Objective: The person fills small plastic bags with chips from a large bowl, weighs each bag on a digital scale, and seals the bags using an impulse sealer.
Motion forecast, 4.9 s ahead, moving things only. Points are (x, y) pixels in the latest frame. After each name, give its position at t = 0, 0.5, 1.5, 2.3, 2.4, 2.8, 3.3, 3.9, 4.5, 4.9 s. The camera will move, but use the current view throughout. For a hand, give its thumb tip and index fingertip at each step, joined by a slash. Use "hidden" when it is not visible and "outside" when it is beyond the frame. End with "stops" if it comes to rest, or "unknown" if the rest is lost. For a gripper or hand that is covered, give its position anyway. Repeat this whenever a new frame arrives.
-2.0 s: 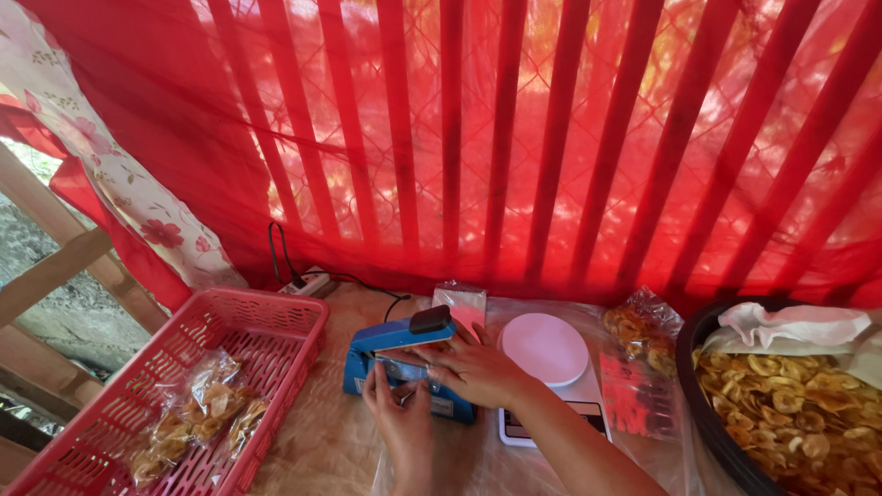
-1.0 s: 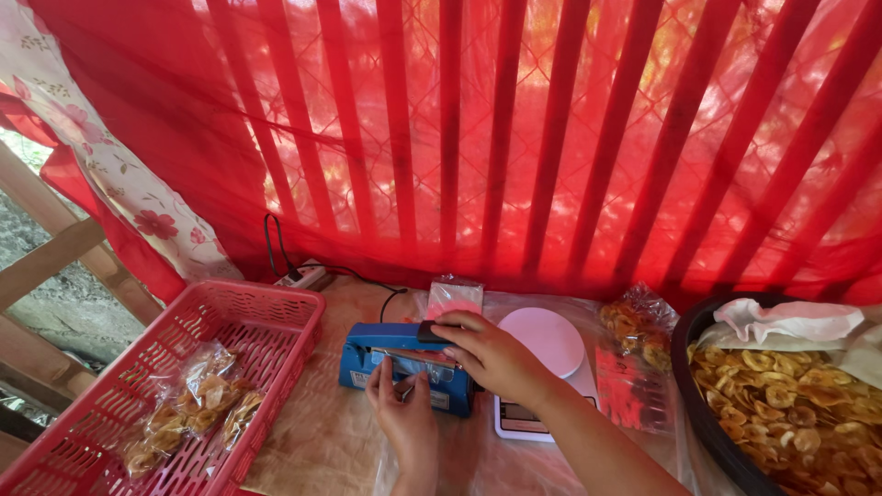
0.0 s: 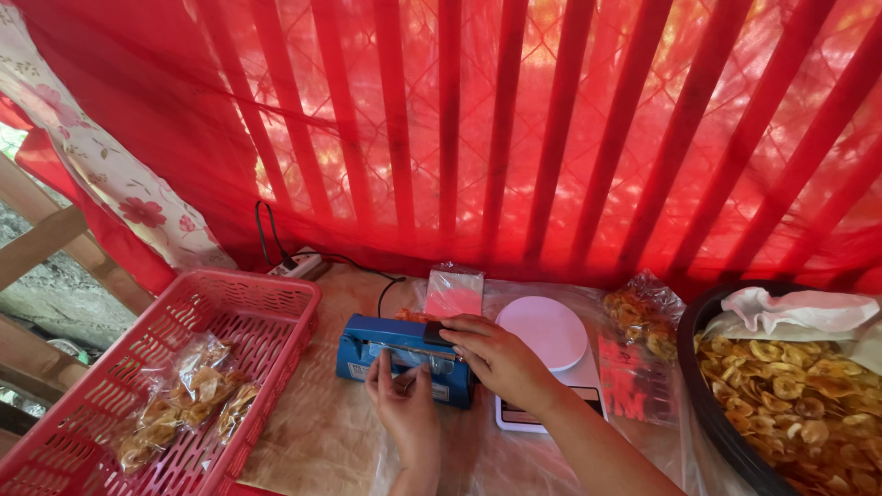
left hand: (424, 367)/(385, 348) (427, 369)/(385, 349) (406, 363)/(410, 365) (416, 360)/(419, 372) (416, 359)/(423, 370) (412, 344)/(423, 355) (418, 357)/(429, 366) (410, 358)/(419, 369) (414, 360)/(419, 374) (395, 364)/(366, 356)
right hand: (457, 351)/(441, 331) (457, 353)/(442, 334) (471, 357)/(449, 339) (465, 359)/(447, 340) (460, 351)/(445, 334) (441, 329)/(427, 316) (441, 332)/(426, 318) (438, 335)/(425, 309) (433, 327)/(434, 308) (425, 328)/(425, 312)

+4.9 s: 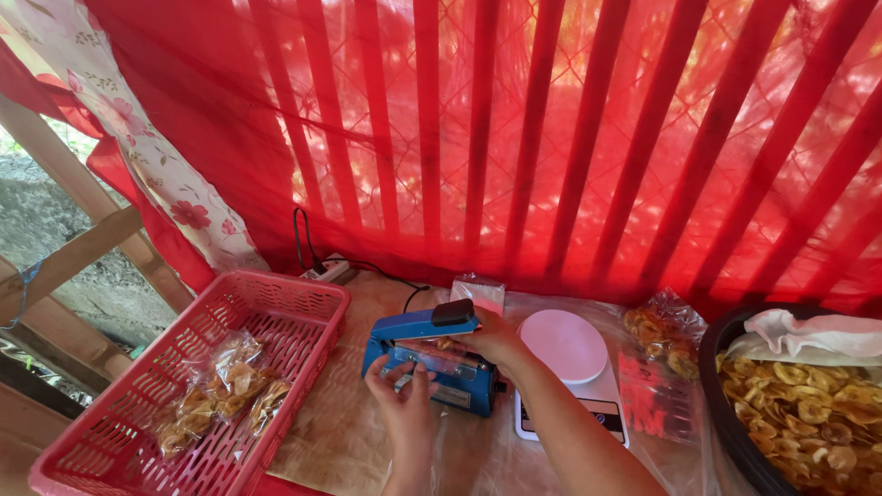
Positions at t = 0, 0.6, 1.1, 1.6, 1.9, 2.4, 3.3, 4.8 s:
clear bag of chips: (444, 349) (445, 349) (444, 357) (438, 362) (439, 362) (439, 361) (440, 330) (441, 332)
left hand: (420, 367)/(392, 358) (430, 365)/(428, 357) (429, 361)/(425, 354) (432, 364)/(415, 355) (434, 364)/(417, 356) (435, 367)/(416, 357) (440, 368)/(416, 354) (431, 366)/(436, 375)
right hand: (449, 334)/(449, 319) (457, 335)/(454, 317) (466, 339)/(466, 312) (471, 356)/(472, 332) (469, 353)/(460, 330) (472, 358)/(463, 336) (475, 363)/(467, 343) (474, 361)/(467, 346)

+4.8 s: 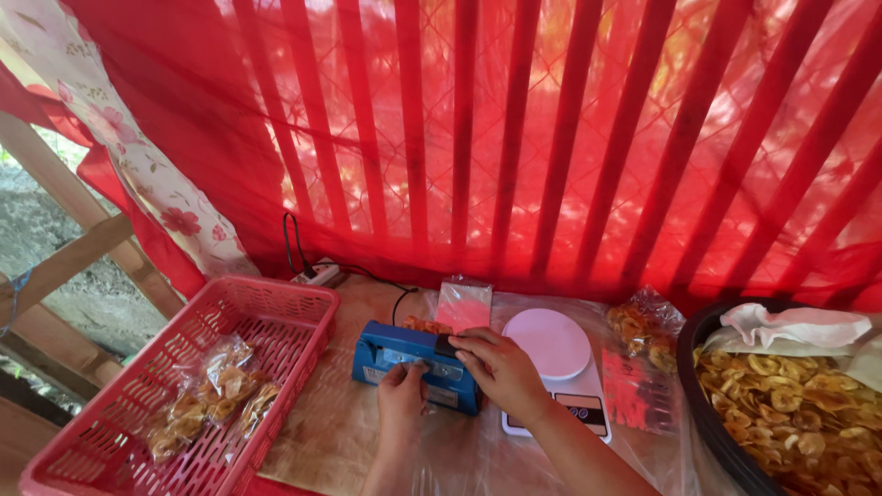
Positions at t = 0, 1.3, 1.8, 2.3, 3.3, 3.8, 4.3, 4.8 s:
clear bag of chips: (429, 331) (528, 398) (526, 410) (519, 416) (510, 420) stops
left hand: (419, 365)/(424, 373) (516, 396)/(515, 369) (515, 408)/(518, 396) (503, 408)/(508, 397) (498, 407)/(502, 401) stops
right hand: (460, 358)/(453, 343) (539, 401)/(525, 385) (537, 414)/(525, 395) (525, 423)/(514, 402) (521, 419)/(512, 406) (527, 414)/(514, 407) (528, 411)/(515, 403) (533, 410)/(516, 405)

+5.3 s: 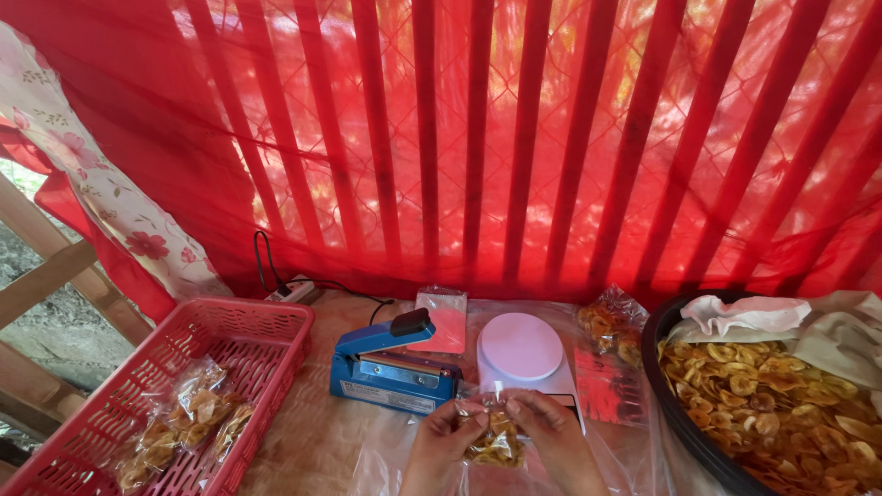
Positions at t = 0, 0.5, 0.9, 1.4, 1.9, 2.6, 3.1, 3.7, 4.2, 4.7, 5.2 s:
clear bag of chips: (493, 428) (417, 403) (204, 382) (193, 387) stops
small clear plastic bag: hidden hidden hidden (613, 414) (591, 431) (555, 436) (564, 399) (566, 394) (566, 389) (560, 392) (559, 396)
left hand: (482, 415)/(483, 409) (392, 398)/(403, 390) (209, 351)/(190, 346) (529, 433)/(524, 407) (537, 411)/(553, 412) (552, 439)/(542, 426) (546, 405)/(560, 403) (544, 388)/(559, 386) (540, 380)/(551, 379) (536, 384)/(549, 381) (535, 389)/(548, 386)
right hand: (516, 407)/(503, 402) (550, 401)/(536, 402) (620, 422)/(615, 403) (614, 416)/(615, 404) (637, 412)/(618, 409) (562, 424)/(570, 416) (631, 409)/(626, 392) (715, 441)/(700, 408) (713, 398)/(712, 374) (755, 401)/(758, 386) (795, 347)/(815, 341)

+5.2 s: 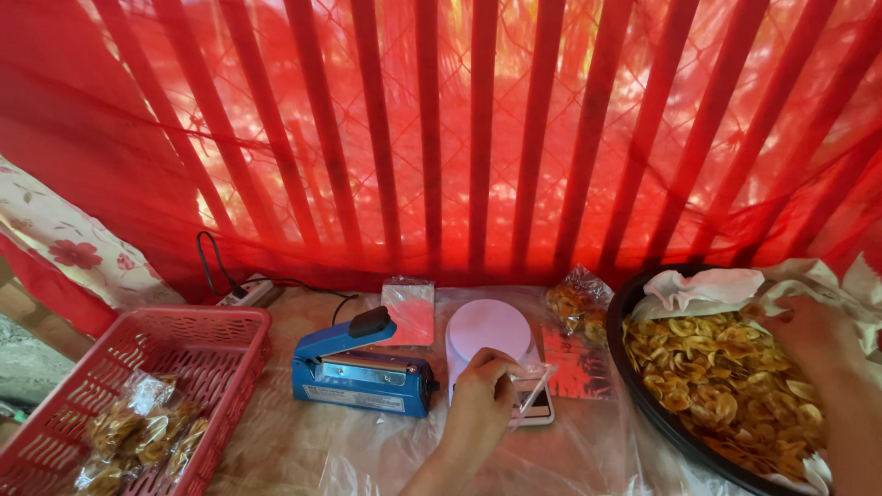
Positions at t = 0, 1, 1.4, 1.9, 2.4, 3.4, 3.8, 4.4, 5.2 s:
small clear plastic bag: (529, 387) (553, 365) (551, 349) (529, 334) (535, 337) (527, 331) (532, 333) (516, 335) (537, 341)
handful of chips: hidden (726, 356) (551, 314) (538, 307) (536, 323) (526, 321) (534, 333) hidden hidden
left hand: (505, 382)/(518, 378) (548, 377)/(551, 343) (558, 359)/(549, 329) (536, 341)/(522, 310) (536, 346)/(528, 309) (533, 342)/(520, 304) (535, 345)/(521, 306) (512, 339)/(516, 304) (537, 351)/(534, 317)
right hand: (756, 318)/(773, 312) (716, 358)/(712, 341) (548, 309)/(543, 293) (534, 302)/(540, 288) (540, 320)/(535, 307) (527, 322)/(525, 299) (543, 319)/(542, 307) (677, 375)/(674, 360) (660, 344)/(650, 324)

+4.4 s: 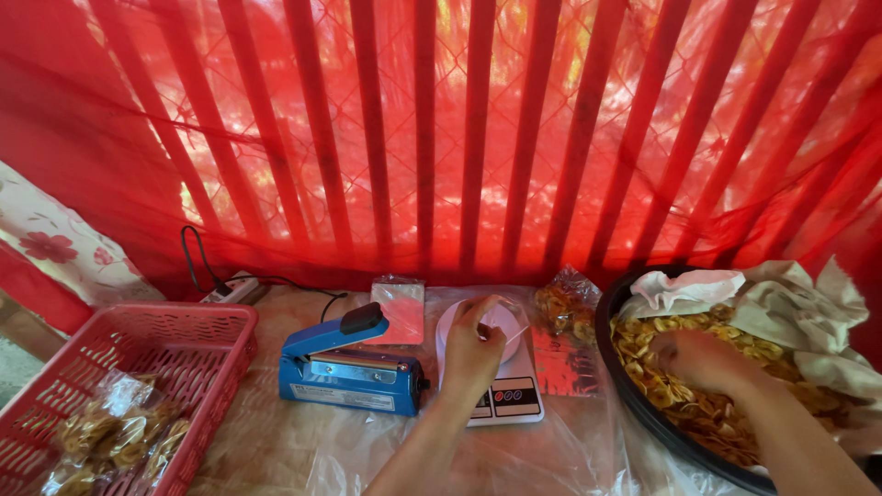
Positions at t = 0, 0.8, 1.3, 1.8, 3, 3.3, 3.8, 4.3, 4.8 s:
small clear plastic bag: (502, 328) (522, 334) (530, 334) (490, 319) (506, 324) (520, 325) (523, 327) (508, 341) (495, 317)
handful of chips: hidden (635, 327) (535, 330) hidden hidden hidden hidden hidden hidden
handful of chips: hidden hidden hidden hidden (683, 339) (568, 304) (525, 321) hidden hidden
left hand: (498, 333)/(501, 298) (522, 343)/(519, 310) (524, 345)/(521, 310) (493, 321)/(489, 290) (509, 329)/(502, 296) (523, 335)/(514, 301) (519, 334)/(518, 301) (483, 319)/(503, 312) (481, 310)/(494, 303)
right hand: (654, 364)/(651, 350) (639, 334)/(629, 316) (541, 323)/(529, 307) (626, 333)/(620, 324) (668, 345)/(667, 328) (577, 308)/(569, 288) (533, 314)/(522, 301) (530, 315)/(531, 307) (507, 320)/(506, 317)

